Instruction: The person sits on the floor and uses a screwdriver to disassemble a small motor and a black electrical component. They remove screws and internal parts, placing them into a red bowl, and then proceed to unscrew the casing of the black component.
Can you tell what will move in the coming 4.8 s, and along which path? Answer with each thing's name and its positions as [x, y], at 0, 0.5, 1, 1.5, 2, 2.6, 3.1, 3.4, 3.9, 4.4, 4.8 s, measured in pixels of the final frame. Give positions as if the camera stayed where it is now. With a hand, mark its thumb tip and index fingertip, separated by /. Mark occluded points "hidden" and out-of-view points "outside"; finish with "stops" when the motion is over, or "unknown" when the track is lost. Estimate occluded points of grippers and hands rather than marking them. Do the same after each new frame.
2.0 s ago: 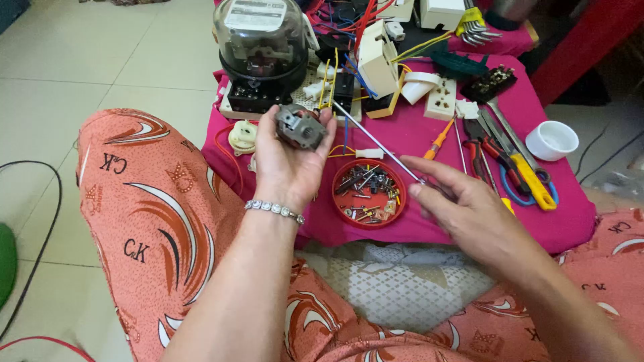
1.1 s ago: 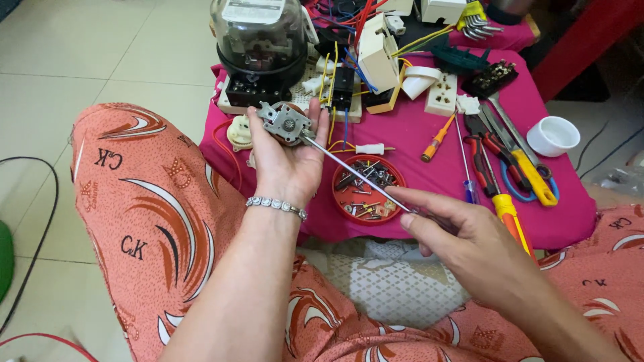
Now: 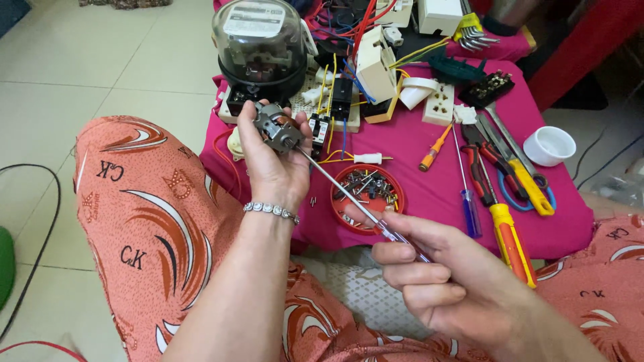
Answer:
long screwdriver with red handle: [380, 223] [364, 222] [375, 231] [368, 224] [383, 206] [376, 211] [375, 216] [372, 219] [373, 217] stops
small motor body (stator with copper coils): [278, 128] [280, 125] [296, 129] [270, 126] [281, 112] [291, 135] [293, 130] [293, 135] [299, 140] stops
left hand: [247, 105]/[262, 104] [250, 101]/[263, 96] [269, 101]/[286, 94] [228, 106]/[265, 107] [244, 109]/[281, 101] [263, 108]/[284, 116] [262, 105]/[289, 114] [266, 110]/[290, 114] [284, 113]/[283, 113] [276, 110]/[268, 109] [287, 109]/[278, 108]
right hand: [397, 216]/[351, 209] [372, 235]/[353, 212] [387, 216]/[346, 209] [379, 231]/[347, 216] [396, 220]/[372, 200] [389, 225]/[365, 204] [393, 216]/[349, 202] [390, 223]/[348, 207] [376, 238]/[360, 209] [381, 239]/[366, 207] [388, 231]/[370, 218]

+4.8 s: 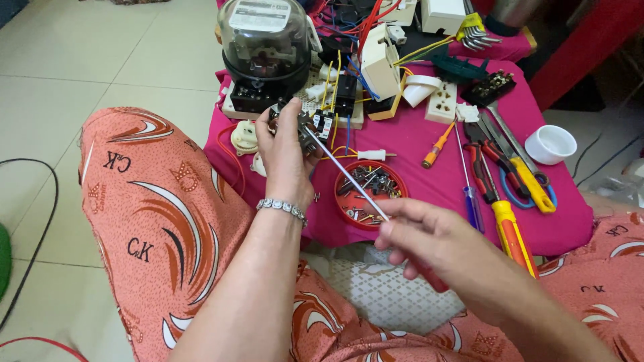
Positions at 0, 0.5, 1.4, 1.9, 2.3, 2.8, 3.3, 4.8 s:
long screwdriver with red handle: [379, 211] [383, 222] [395, 224] [407, 225] [409, 228] [412, 229] [418, 222] [418, 200]
small motor body (stator with copper coils): [301, 133] [317, 134] [328, 136] [335, 135] [338, 138] [341, 140] [343, 139] [356, 152]
left hand: [291, 104]/[282, 103] [320, 111]/[307, 105] [321, 114]/[322, 106] [327, 116]/[327, 110] [330, 116]/[329, 111] [334, 119]/[329, 112] [331, 126]/[331, 111] [366, 135]/[352, 123]
right hand: [390, 226]/[372, 214] [384, 231]/[377, 227] [386, 202]/[370, 207] [395, 192]/[375, 201] [392, 186]/[371, 194] [392, 186]/[375, 187] [388, 190]/[379, 179] [380, 164]/[386, 164]

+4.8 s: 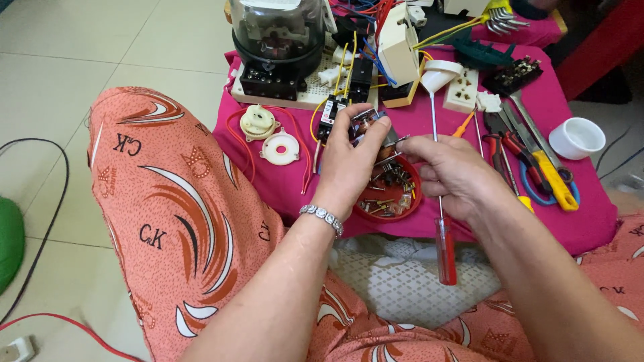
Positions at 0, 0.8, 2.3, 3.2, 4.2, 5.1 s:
long screwdriver with red handle: [440, 191] [441, 179] [444, 195] [435, 185] [467, 190] [446, 186]
small motor body (stator with copper coils): [376, 139] [371, 131] [356, 129] [399, 141] [430, 151] [408, 136]
motor end bracket with black brush holders: hidden hidden hidden [383, 117] [289, 128] [291, 138]
left hand: [389, 121]/[373, 109] [386, 118]/[370, 104] [338, 90]/[336, 100] [390, 116]/[393, 106] [298, 126]/[285, 127] [434, 145]/[413, 113]
right hand: [401, 152]/[407, 152] [393, 145]/[396, 144] [408, 131]/[395, 151] [420, 115]/[396, 136] [447, 125]/[429, 145] [437, 110]/[414, 148]

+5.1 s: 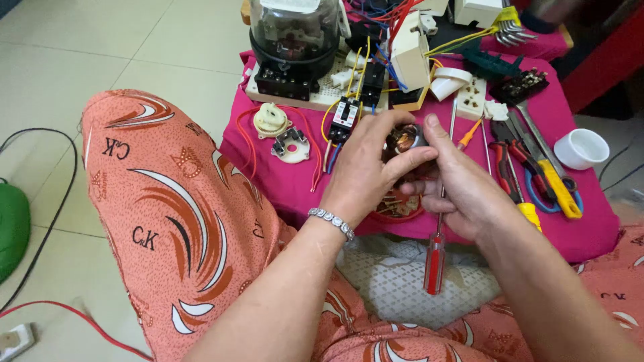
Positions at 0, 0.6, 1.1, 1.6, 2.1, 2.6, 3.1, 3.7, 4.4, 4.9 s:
long screwdriver with red handle: [442, 196] [462, 206] [468, 204] [467, 204] [456, 219] [459, 222] [459, 219] [463, 219] [474, 205] [469, 189]
small motor body (stator with copper coils): [404, 144] [339, 123] [355, 125] [371, 134] [372, 132] [298, 110] [303, 106] [315, 114] [308, 112] [308, 112]
motor rotor with metal bracket: [435, 162] [433, 159] [436, 156] [435, 157] [449, 143] [449, 150] [446, 150] [447, 149] [442, 146] [384, 140]
left hand: [430, 154]/[411, 122] [303, 104]/[344, 115] [330, 101]/[363, 117] [361, 120]/[366, 108] [351, 114]/[378, 119] [309, 104]/[294, 94] [315, 119]/[303, 103] [322, 125]/[316, 110] [422, 154]/[418, 112] [405, 156]/[391, 130]
right hand: [435, 119]/[411, 156] [457, 125]/[431, 156] [461, 124]/[432, 157] [460, 127]/[431, 160] [450, 137]/[429, 150] [450, 144]/[430, 157] [450, 138]/[429, 159] [456, 133]/[442, 163] [457, 124]/[434, 154] [418, 114]/[411, 144]

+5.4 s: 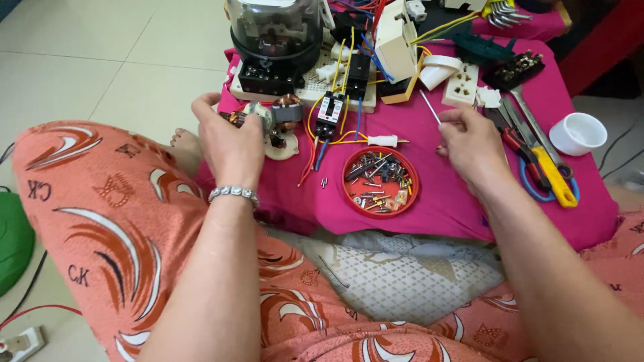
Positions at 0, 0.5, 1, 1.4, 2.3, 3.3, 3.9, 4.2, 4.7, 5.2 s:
long screwdriver with red handle: [458, 156] [443, 157] [440, 157] [438, 157] [436, 167] stops
motor rotor with metal bracket: [240, 119] [247, 117] [236, 125] [246, 137] [248, 146] stops
red bowl of screws: [380, 182] [380, 182] [380, 182] [380, 182] [380, 182] [408, 192] stops
left hand: [254, 120]/[217, 98] [260, 120]/[228, 106] [248, 132]/[226, 117] [254, 142]/[242, 127] [307, 137]/[313, 134] [371, 178]/[374, 170] [375, 181]/[374, 167] [386, 189]/[377, 167] stops
right hand: [441, 129]/[438, 118] [429, 140]/[418, 124] [431, 140]/[418, 131] [428, 141]/[419, 133] [413, 156]/[414, 149] [443, 182]/[445, 176] [425, 185]/[422, 170] [410, 195]/[407, 178] [430, 187]/[422, 177] [440, 182]/[420, 178]

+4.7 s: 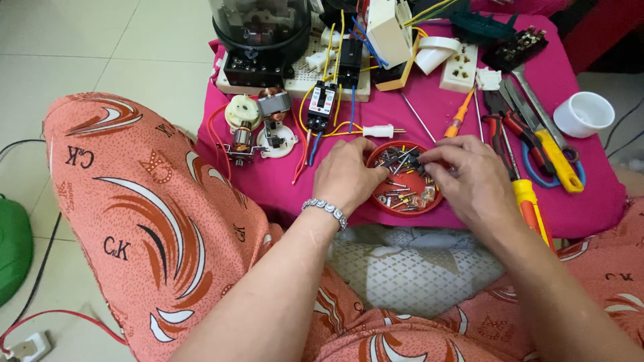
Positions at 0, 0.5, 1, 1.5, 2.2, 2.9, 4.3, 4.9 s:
left hand: [384, 174]/[375, 154] [382, 174]/[377, 153] [382, 174]/[373, 150] [384, 174]/[375, 150] [384, 172]/[375, 148] [380, 183]/[380, 154] [368, 150]/[371, 152] [369, 150]/[372, 152]
right hand: [430, 172]/[422, 163] [441, 167]/[420, 164] [457, 175]/[429, 174] [464, 173]/[422, 167] [477, 165]/[442, 160] [431, 168]/[393, 149] [442, 170]/[407, 164] [441, 182]/[406, 181]

